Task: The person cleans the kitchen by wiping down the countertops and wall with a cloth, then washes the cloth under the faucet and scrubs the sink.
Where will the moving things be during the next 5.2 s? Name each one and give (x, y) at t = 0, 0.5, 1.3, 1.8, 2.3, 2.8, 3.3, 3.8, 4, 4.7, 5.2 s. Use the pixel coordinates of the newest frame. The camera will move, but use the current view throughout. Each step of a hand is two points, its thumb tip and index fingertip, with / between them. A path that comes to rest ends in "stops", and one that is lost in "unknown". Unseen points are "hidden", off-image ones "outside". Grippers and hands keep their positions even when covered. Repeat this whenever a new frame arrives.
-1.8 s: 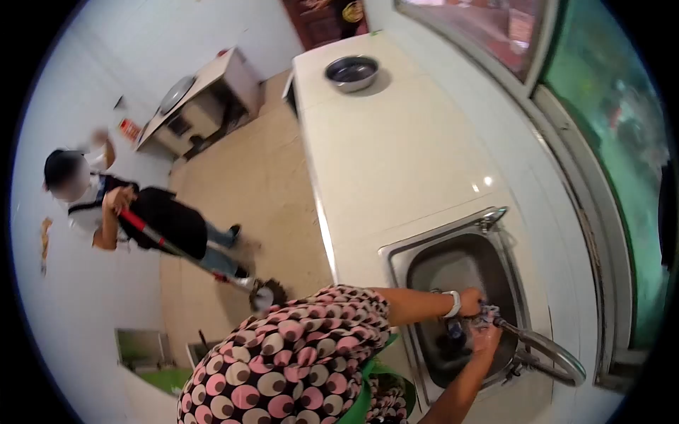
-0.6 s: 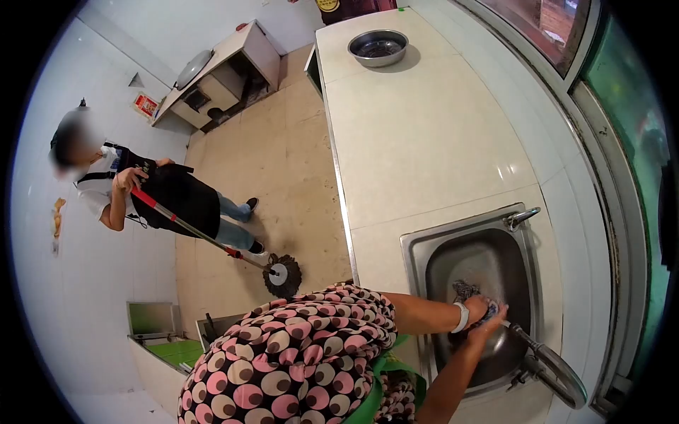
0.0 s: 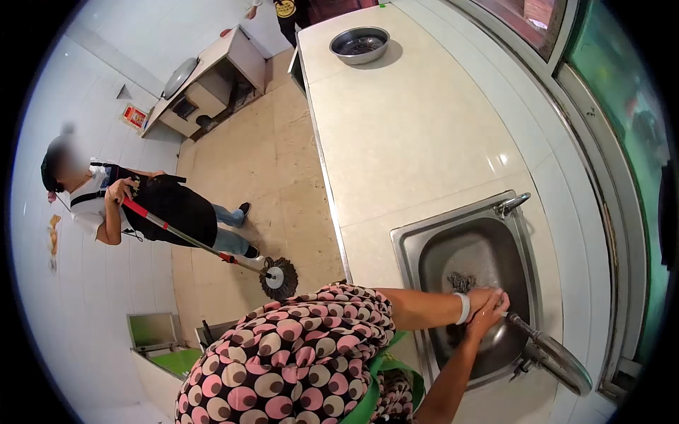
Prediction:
blue and grey cloth: (499, 305) (479, 292) (439, 266) (433, 264) (425, 257) (421, 262) (187, 131) (175, 121) (175, 120) (178, 120) (178, 127)
chrome faucet handle: (520, 369) (520, 369) (520, 369) (524, 352) (557, 349) stops
left hand: (500, 292)/(504, 295) (492, 304)/(492, 302) (442, 251)/(455, 259) (427, 241)/(445, 257) (414, 228)/(438, 245) (406, 224)/(431, 243) (173, 122)/(177, 127) (157, 113)/(157, 124) (157, 112)/(159, 120) (161, 111)/(168, 113) (161, 119)/(168, 120)
right hand: (499, 290)/(500, 288) (494, 298)/(488, 292) (505, 358)/(502, 346) (523, 352)/(520, 355) (468, 325)/(472, 320) (486, 336)/(486, 336) (511, 317)/(508, 323) (514, 310)/(511, 316) (517, 316)/(513, 321) (512, 341)/(508, 345) (514, 336)/(511, 340)

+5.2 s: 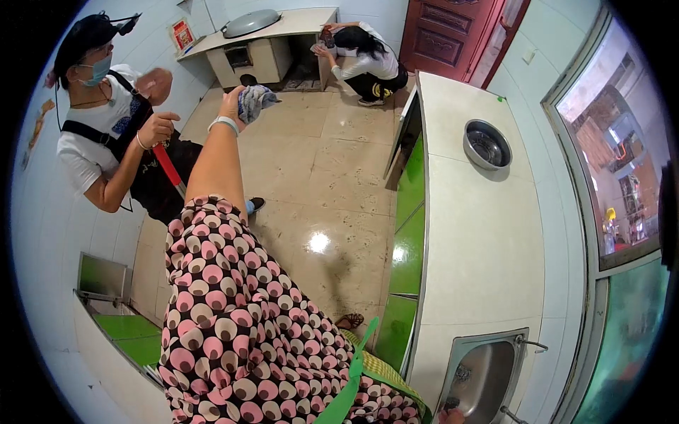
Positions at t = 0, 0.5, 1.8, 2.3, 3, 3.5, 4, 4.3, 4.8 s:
blue and grey cloth: (257, 102) (248, 103) (452, 312) (438, 305) (433, 297) (432, 299) (433, 298) (444, 302) (445, 302)
elongated steel wool scrubber: (464, 373) (464, 373) (464, 373) (464, 373) (464, 373) (464, 373) (464, 373) (464, 373) (491, 309)
round metal drain strainer: hidden hidden (473, 364) (465, 359) (467, 360) (478, 371) (489, 381) stops
left hand: (243, 82)/(250, 87) (234, 82)/(232, 88) (454, 294)/(459, 304) (443, 283)/(447, 299) (436, 275)/(443, 287) (431, 279)/(436, 291) (438, 279)/(443, 290) (451, 283)/(453, 295) (451, 284)/(452, 297)
right hand: (456, 399)/(452, 401) (460, 390)/(457, 392) (460, 368)/(463, 365) (465, 356)/(467, 358) (465, 344)/(469, 342) (470, 361)/(467, 357) (476, 377)/(476, 377) (482, 376)/(481, 377) (476, 322)/(485, 313)

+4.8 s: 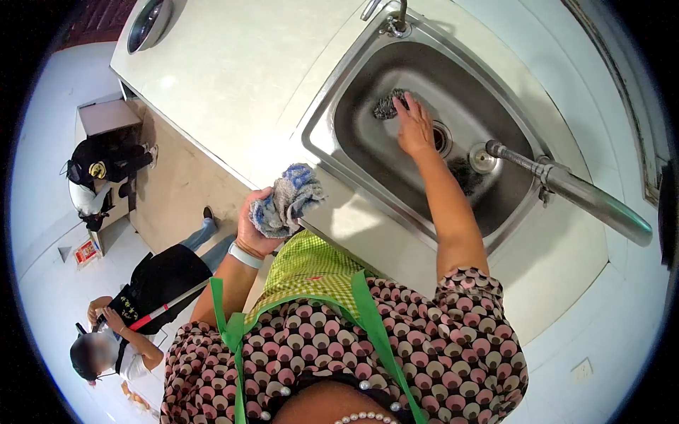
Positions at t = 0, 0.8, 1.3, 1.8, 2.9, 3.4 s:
blue and grey cloth: (287, 200) (289, 199) (287, 201) (253, 212) (203, 198) (191, 234)
elongated steel wool scrubber: (390, 104) (399, 110) (388, 111) hidden hidden (174, 5)
round dark steel wool scrubber: (463, 176) (447, 190) (389, 119) hidden hidden (269, 1)
left hand: (268, 185)/(295, 181) (268, 184)/(294, 181) (264, 187)/(295, 182) (237, 199)/(256, 190) (187, 205)/(186, 193) (181, 243)/(178, 224)
right hand: (405, 120)/(403, 102) (444, 194)/(460, 175) (402, 125)/(405, 97) (460, 159)/(470, 151) (510, 138)/(520, 133) (276, 8)/outside

